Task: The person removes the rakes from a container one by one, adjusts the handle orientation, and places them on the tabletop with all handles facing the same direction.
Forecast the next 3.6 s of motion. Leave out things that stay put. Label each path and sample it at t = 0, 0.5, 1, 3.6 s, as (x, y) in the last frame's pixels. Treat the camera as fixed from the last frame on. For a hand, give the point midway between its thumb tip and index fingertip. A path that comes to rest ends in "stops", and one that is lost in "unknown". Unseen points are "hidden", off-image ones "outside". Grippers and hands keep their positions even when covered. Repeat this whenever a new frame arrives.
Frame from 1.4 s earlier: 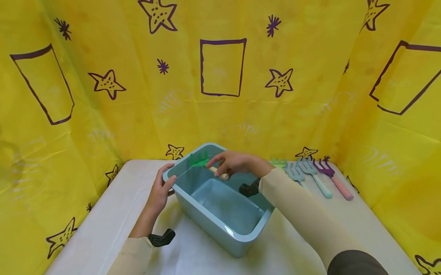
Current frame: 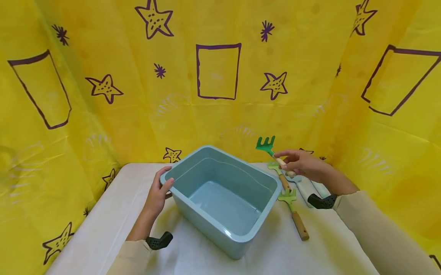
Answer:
dark green rake with pale wooden handle: (275, 157) (305, 171) (327, 193) (351, 213)
right hand: (277, 164) (306, 179) (328, 198) (360, 225)

